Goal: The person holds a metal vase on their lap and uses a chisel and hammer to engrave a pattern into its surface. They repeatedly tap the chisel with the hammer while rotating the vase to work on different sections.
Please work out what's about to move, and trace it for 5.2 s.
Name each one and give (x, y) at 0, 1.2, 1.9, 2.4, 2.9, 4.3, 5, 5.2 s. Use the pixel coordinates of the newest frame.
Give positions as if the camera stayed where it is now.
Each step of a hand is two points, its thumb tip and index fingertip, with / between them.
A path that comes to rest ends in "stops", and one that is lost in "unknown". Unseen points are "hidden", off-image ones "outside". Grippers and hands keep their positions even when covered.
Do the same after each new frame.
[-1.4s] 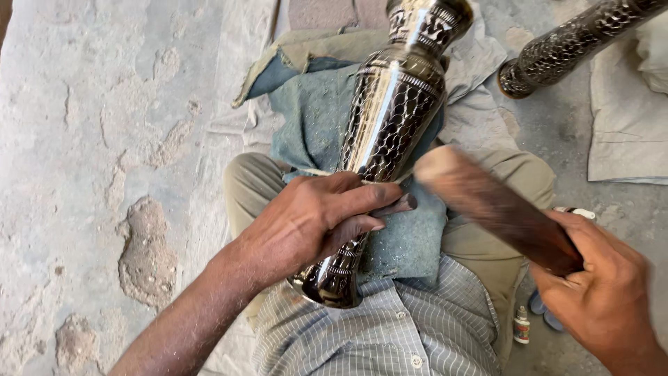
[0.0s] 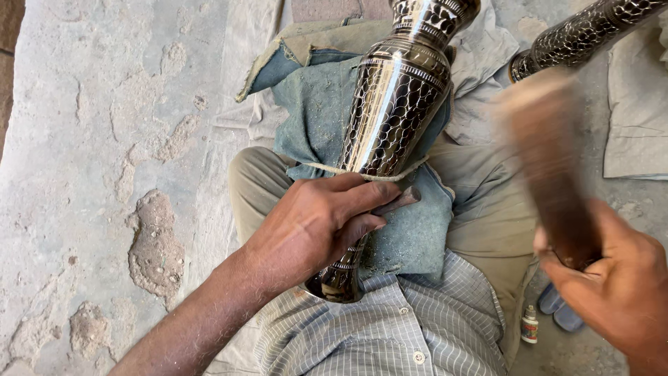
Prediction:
small metal chisel: (395, 203) (388, 208) (390, 206) (326, 165) (245, 202) (399, 210) (326, 241) (288, 190)
wooden mallet stick: (553, 178) (564, 200) (492, 217) (573, 217) (497, 233) (644, 195) (616, 226) (506, 239)
left hand: (378, 227)/(395, 194) (378, 232)/(395, 197) (377, 229)/(397, 199) (336, 203)/(329, 166) (259, 207)/(246, 195) (388, 234)/(409, 196) (341, 252)/(340, 220) (307, 205)/(293, 183)
right hand: (539, 251)/(539, 219) (529, 260)/(546, 232) (521, 256)/(532, 224) (506, 274)/(524, 244) (473, 268)/(481, 239) (547, 254)/(564, 224) (528, 267)/(546, 237) (482, 262)/(500, 222)

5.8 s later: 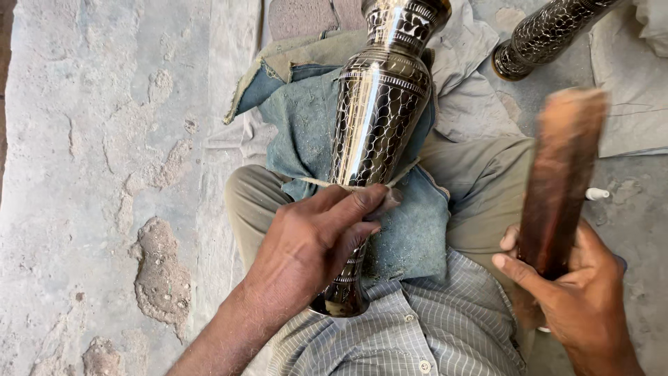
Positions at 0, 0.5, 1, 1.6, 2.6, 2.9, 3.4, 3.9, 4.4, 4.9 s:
small metal chisel: (382, 204) (374, 215) (238, 226) (378, 202) (381, 215) (390, 216) (394, 221) (390, 232) (279, 256) (269, 205)
wooden mallet stick: (553, 204) (506, 198) (475, 269) (510, 243) (460, 242) (542, 227) (472, 251) (467, 243) (470, 264) (473, 287)
left hand: (374, 232)/(382, 193) (364, 241)/(367, 208) (248, 229)/(236, 213) (374, 222)/(387, 189) (371, 233)/(400, 200) (373, 235)/(403, 206) (376, 241)/(404, 213) (380, 246)/(403, 227) (304, 265)/(287, 244) (285, 206)/(278, 194)
right hand: (509, 266)/(530, 225) (523, 246)/(542, 187) (473, 292)/(489, 245) (463, 292)/(481, 265) (466, 272)/(481, 249) (472, 270)/(488, 252) (475, 277)/(492, 256) (454, 279)/(479, 257) (374, 292)/(375, 240) (333, 291)/(350, 224)

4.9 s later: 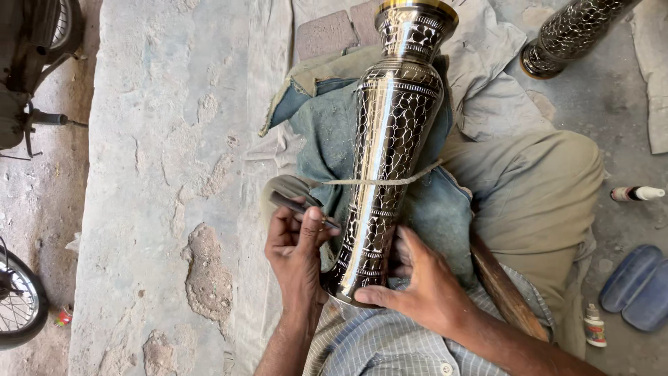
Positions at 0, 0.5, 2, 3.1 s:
engraved metal vase with gold rim: (387, 151) (402, 152) stops
small metal chisel: (301, 210) (371, 211) (356, 226) (294, 222)
wooden mallet stick: (507, 292) (503, 276) hidden (530, 282)
left hand: (315, 210)/(309, 199) (375, 240)/(373, 209) (375, 239)/(362, 224) (308, 237)/(300, 232)
right hand: (362, 293)/(378, 228) (491, 290)/(491, 228) (444, 282)/(442, 235) (546, 317)/(553, 274)

